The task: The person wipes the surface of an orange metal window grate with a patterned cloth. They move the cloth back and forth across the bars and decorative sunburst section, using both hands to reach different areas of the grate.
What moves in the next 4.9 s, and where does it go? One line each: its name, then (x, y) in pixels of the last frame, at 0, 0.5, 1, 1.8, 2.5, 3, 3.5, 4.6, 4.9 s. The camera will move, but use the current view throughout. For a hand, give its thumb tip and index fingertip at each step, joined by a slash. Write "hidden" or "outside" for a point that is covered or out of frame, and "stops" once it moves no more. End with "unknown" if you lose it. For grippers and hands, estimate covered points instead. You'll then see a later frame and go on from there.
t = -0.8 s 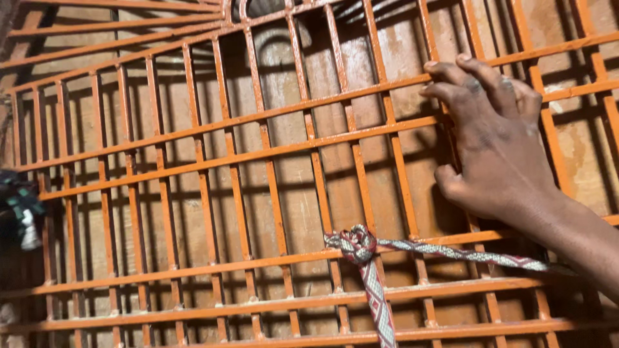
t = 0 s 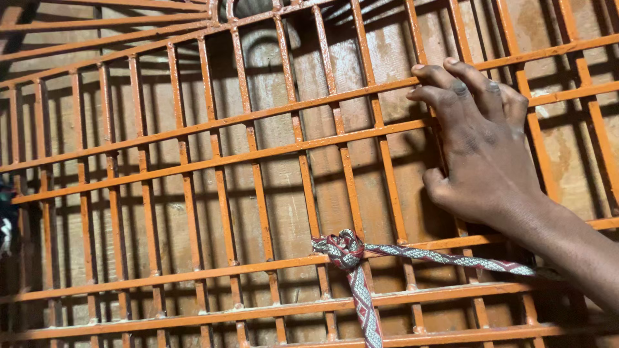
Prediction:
dark patterned cloth: (6, 208) (126, 186) (263, 165) (325, 154) (459, 128) (536, 110) outside (470, 128) (484, 65)
left hand: (56, 205)/(56, 187) (110, 204)/(126, 174) (261, 192)/(279, 152) (308, 184)/(344, 143) (439, 132)/(478, 109) (558, 135)/(589, 133) outside (432, 131)/(495, 104) (462, 91)/(495, 60)
right hand: (437, 170)/(418, 97) (438, 174)/(422, 93) (441, 170)/(423, 93) (440, 172)/(445, 83) (540, 160)/(608, 102) (553, 163)/outside outside (586, 72)/outside (592, 98)/outside

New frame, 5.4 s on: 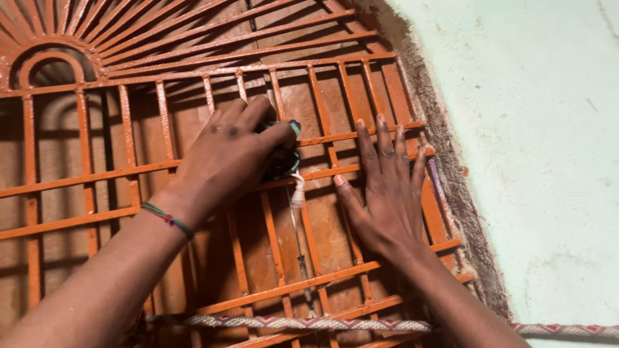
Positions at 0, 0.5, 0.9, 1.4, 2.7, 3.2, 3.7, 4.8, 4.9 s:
dark patterned cloth: (280, 153) (364, 147) (385, 142) (410, 137) (204, 163) (156, 172) (79, 183) (37, 195) outside
left hand: (275, 149)/(286, 137) (357, 134)/(376, 119) (424, 122)/(422, 123) (394, 123)/(411, 113) (186, 181)/(212, 166) (156, 193)/(163, 167) (64, 213)/(83, 189) (17, 212)/(24, 180) outside
right hand: (336, 182)/(366, 125) (359, 177)/(397, 119) (386, 165)/(443, 115) (394, 161)/(441, 119) (231, 187)/(238, 134) (229, 191)/(236, 144) stops

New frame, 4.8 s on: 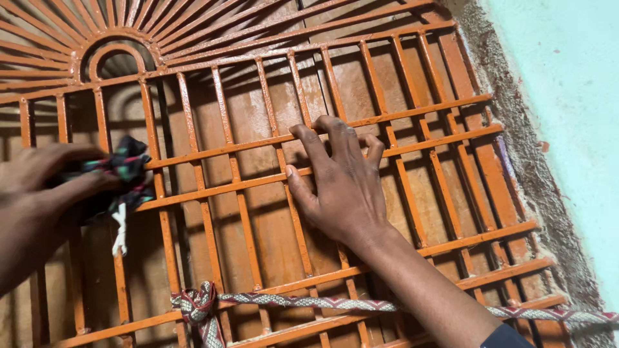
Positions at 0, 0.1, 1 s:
dark patterned cloth: (114, 181) (79, 179) (47, 186)
left hand: (99, 197)/(103, 167) (73, 196)/(72, 172) (43, 196)/(43, 172)

